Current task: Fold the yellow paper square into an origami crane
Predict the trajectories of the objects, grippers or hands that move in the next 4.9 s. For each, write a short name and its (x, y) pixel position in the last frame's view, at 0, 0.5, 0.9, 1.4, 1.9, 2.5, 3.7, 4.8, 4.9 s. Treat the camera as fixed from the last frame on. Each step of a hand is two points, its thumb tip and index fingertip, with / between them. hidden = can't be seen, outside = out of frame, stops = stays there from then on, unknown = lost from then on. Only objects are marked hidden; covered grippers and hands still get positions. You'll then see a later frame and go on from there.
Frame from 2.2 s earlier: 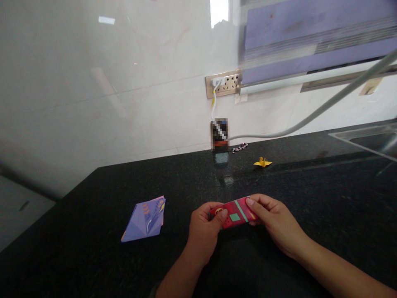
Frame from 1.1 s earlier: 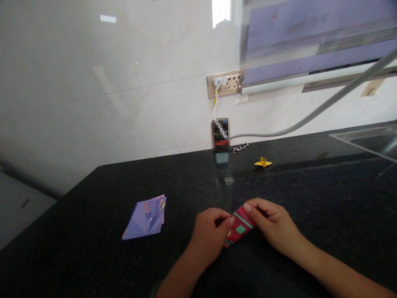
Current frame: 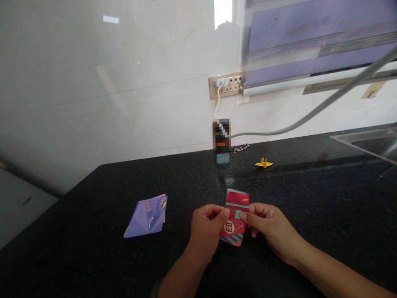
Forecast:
red and pink patterned origami paper: (234, 218) (232, 214) (239, 214) (241, 221) (242, 221) (234, 220) (227, 217) (232, 218) (234, 219)
left hand: (230, 210)/(230, 214) (227, 207)/(228, 211) (233, 211)/(233, 215) (235, 221)/(241, 218) (218, 209)/(224, 207) (223, 211)/(227, 218) (219, 202)/(225, 209) (223, 205)/(239, 206) (231, 211)/(241, 207)
right hand: (240, 213)/(245, 223) (243, 209)/(241, 217) (247, 203)/(244, 211) (247, 220)/(241, 223) (252, 216)/(246, 220) (250, 218)/(247, 222) (243, 216)/(236, 217) (241, 217)/(251, 231) (241, 216)/(251, 231)

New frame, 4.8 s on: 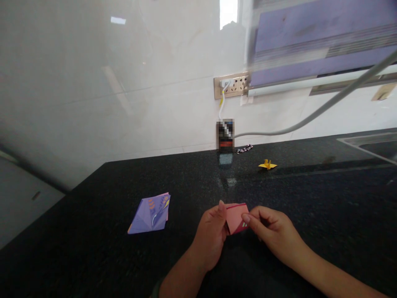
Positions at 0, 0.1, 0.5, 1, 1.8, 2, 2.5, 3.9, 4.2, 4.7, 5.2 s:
red and pink patterned origami paper: (236, 218) (238, 218) (239, 219) (242, 223) (245, 226) (247, 232) (239, 224) (242, 224) (242, 237) (241, 229) (251, 225)
left hand: (227, 204)/(244, 206) (235, 210)/(245, 208) (237, 211)/(245, 208) (240, 216)/(243, 209) (238, 216)/(242, 222) (240, 222)/(242, 228) (231, 213)/(233, 220) (238, 218)/(239, 218) (238, 219)/(244, 230) (234, 215)/(241, 222) (240, 220)/(247, 229)
right hand: (245, 217)/(254, 232) (245, 217)/(255, 232) (245, 218)/(252, 224) (248, 212)/(249, 220) (247, 214)/(250, 222) (247, 218)/(251, 227) (251, 231)/(249, 230) (250, 220)/(250, 231) (245, 227)/(248, 237) (244, 217)/(247, 226) (251, 206)/(253, 217)

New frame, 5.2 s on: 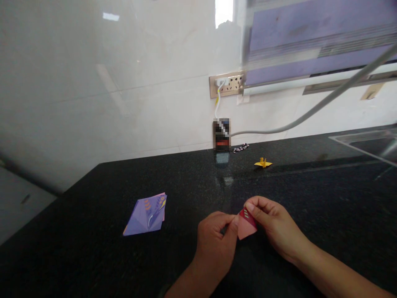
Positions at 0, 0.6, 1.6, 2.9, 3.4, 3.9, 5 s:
red and pink patterned origami paper: (246, 223) (245, 237) (233, 216) (238, 222) (235, 225) (232, 229) (222, 227)
left hand: (235, 219)/(243, 227) (237, 223)/(243, 234) (227, 208)/(232, 207) (227, 212)/(230, 207) (233, 219)/(234, 215) (231, 218)/(231, 215) (223, 210)/(225, 212)
right hand: (246, 205)/(248, 215) (239, 215)/(249, 230) (239, 210)/(239, 219) (240, 207)/(238, 220) (241, 210)/(238, 209) (237, 219)/(237, 215) (242, 231)/(226, 217)

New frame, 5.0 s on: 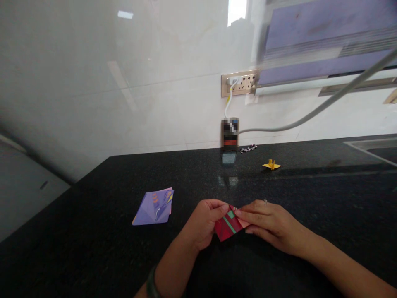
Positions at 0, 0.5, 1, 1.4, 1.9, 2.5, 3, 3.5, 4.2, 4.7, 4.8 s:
red and pink patterned origami paper: (230, 223) (231, 224) (232, 229) (235, 231) (235, 232) (237, 230) (236, 238) stops
left hand: (232, 207)/(233, 210) (232, 207)/(234, 211) (240, 214)/(237, 215) (242, 216)/(240, 218) (241, 215)/(239, 219) (244, 222)/(241, 220) (245, 222)/(240, 225) (240, 215)/(241, 222) (240, 217)/(241, 225) (243, 220)/(241, 221) (243, 221)/(241, 221)
right hand: (250, 229)/(234, 214) (251, 231)/(235, 218) (243, 221)/(243, 222) (243, 224)/(249, 232) (244, 221)/(250, 235) (244, 221)/(253, 235) (243, 224)/(252, 238) (243, 224)/(253, 239) (244, 220)/(251, 234) (245, 227)/(254, 238) (244, 225)/(253, 238)

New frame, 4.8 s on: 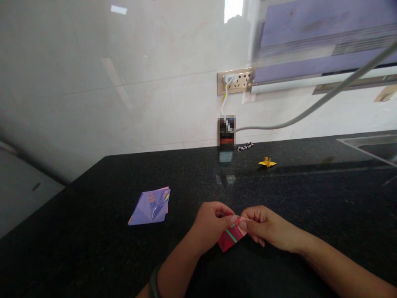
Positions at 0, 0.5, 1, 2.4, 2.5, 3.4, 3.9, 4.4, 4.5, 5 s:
red and pink patterned origami paper: (232, 234) (232, 232) (232, 232) (244, 213) (244, 220) (233, 223) (232, 224) (232, 226) (232, 228) (237, 227)
left hand: (238, 218)/(236, 218) (235, 215)/(234, 217) (237, 214)/(235, 217) (241, 215)/(244, 222) (242, 219)/(246, 221) (231, 208)/(236, 214) (231, 209)/(235, 214) (231, 207)/(234, 217) (234, 208)/(233, 218) (238, 210)/(239, 219)
right hand: (239, 222)/(248, 234) (240, 215)/(246, 229) (240, 216)/(244, 226) (252, 199)/(249, 192) (247, 204)/(243, 201) (250, 220)/(234, 213) (248, 230)/(234, 219) (248, 232)/(234, 224) (247, 233)/(234, 225) (241, 215)/(239, 219)

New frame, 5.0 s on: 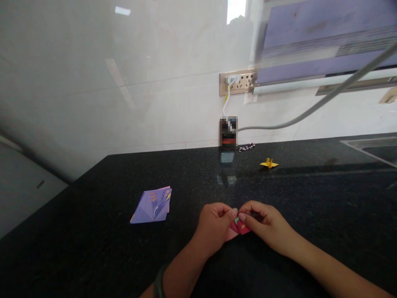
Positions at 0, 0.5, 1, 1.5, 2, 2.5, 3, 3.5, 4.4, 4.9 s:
red and pink patterned origami paper: (238, 228) (239, 228) (238, 216) (244, 219) (236, 202) (240, 205) (242, 205) (242, 206) (255, 229) (242, 219)
left hand: (239, 210)/(240, 219) (236, 210)/(239, 219) (233, 207)/(236, 214) (236, 209)/(237, 222) (228, 201)/(231, 213) (245, 216)/(247, 225) (248, 217)/(252, 229) (246, 217)/(245, 231) (245, 218)/(245, 235) (234, 204)/(242, 220)
right hand: (242, 215)/(240, 219) (243, 216)/(247, 227) (248, 205)/(260, 217) (240, 209)/(240, 221) (238, 222)/(249, 229) (242, 212)/(243, 214) (246, 208)/(243, 215) (269, 187)/(266, 202) (251, 204)/(254, 220) (249, 213)/(244, 216)

